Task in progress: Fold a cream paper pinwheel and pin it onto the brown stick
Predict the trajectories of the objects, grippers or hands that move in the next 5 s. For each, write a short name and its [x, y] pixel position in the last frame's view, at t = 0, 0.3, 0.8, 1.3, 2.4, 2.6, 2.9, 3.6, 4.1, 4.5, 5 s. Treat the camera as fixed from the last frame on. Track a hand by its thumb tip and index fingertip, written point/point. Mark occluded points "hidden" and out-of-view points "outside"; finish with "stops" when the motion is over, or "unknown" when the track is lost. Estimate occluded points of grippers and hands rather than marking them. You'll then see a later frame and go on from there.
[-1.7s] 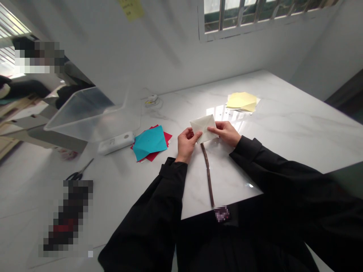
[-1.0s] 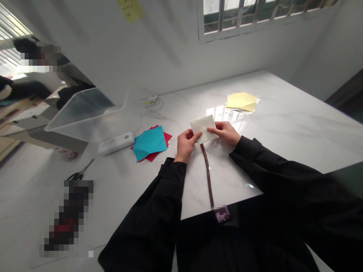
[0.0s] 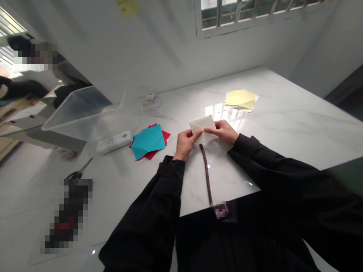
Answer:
small metal pin: hidden hidden hidden hidden hidden [227, 103] [217, 111] [211, 114] [201, 112] [198, 128] [199, 128]
left hand: [204, 130]/[203, 131] [204, 130]/[203, 132] [205, 131]/[203, 131] [197, 127]/[196, 128] stops
right hand: [203, 130]/[204, 132] [203, 130]/[204, 132] [203, 131]/[203, 132] [215, 119]/[214, 125] [225, 110]/[226, 109] [229, 101]/[229, 103] [216, 111]/[217, 111] [210, 115]/[212, 114] [205, 120]/[207, 121] [198, 130]/[200, 131] [198, 129]/[200, 131]

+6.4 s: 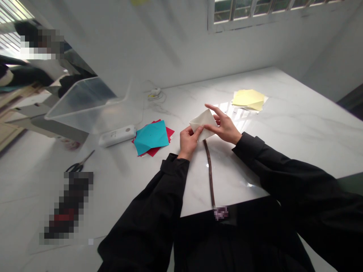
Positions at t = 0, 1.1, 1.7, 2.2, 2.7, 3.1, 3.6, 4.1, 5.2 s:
cream paper pinwheel: [204, 123] [203, 123] [203, 124] [203, 123] [219, 112] [221, 116] [214, 124] [218, 123] [209, 121]
brown stick: [210, 171] [210, 171] [210, 171] [210, 171] [210, 171] [210, 164] [190, 148] [189, 146] [197, 170]
left hand: [204, 125]/[203, 126] [204, 126]/[202, 126] [204, 125]/[201, 125] [204, 124]/[202, 125] [200, 129]/[196, 125] [205, 131]/[203, 124] [207, 123]/[208, 119] [205, 123]/[206, 120] [206, 127]/[206, 122]
right hand: [203, 126]/[203, 107] [202, 126]/[207, 122] [202, 126]/[204, 120] [202, 127]/[201, 123] [220, 114]/[215, 115] [221, 117]/[216, 119] [215, 123]/[211, 122] [214, 124]/[215, 121] [210, 122]/[206, 116]

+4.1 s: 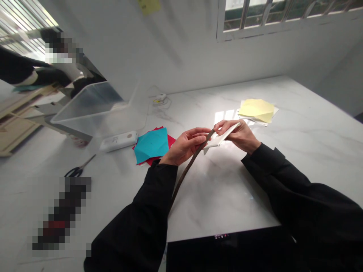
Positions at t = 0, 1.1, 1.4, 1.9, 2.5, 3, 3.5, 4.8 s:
cream paper pinwheel: [222, 138] [213, 134] [216, 134] [217, 135] [193, 121] [192, 121] [191, 121] [200, 125]
brown stick: [188, 166] [198, 197] [200, 204] [204, 216] [205, 194] [205, 191] [206, 189] [206, 193]
small metal pin: hidden hidden hidden hidden [193, 121] [192, 121] [191, 121] [202, 126]
left hand: [208, 138]/[210, 133] [209, 140]/[209, 134] [202, 138]/[201, 135] [208, 159]/[206, 147] [196, 143]/[192, 137] [196, 143]/[190, 137] [195, 142]/[190, 137] [202, 146]/[197, 140]
right hand: [218, 139]/[219, 135] [214, 136]/[211, 128] [215, 136]/[213, 129] [216, 137]/[213, 130] [211, 131]/[213, 121] [212, 130]/[208, 142] [209, 133]/[205, 136] [211, 131]/[209, 129]

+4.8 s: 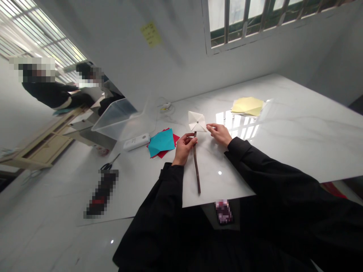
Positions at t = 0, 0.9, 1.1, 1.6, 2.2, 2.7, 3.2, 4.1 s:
brown stick: [196, 164] [196, 164] [196, 163] [196, 165] [196, 168] [195, 167] [195, 163] [211, 155]
left hand: [198, 138]/[195, 135] [198, 137]/[195, 135] [198, 137]/[195, 135] [197, 138]/[194, 135] [200, 140]/[197, 137] [199, 140]/[197, 137] [197, 137]/[194, 134] [190, 122]/[191, 120]
right hand: [207, 127]/[207, 126] [210, 122]/[212, 132] [211, 118]/[212, 129] [213, 117]/[216, 134] [211, 123]/[211, 124] [215, 119]/[215, 125] [208, 130]/[210, 140] [203, 149]/[205, 153]

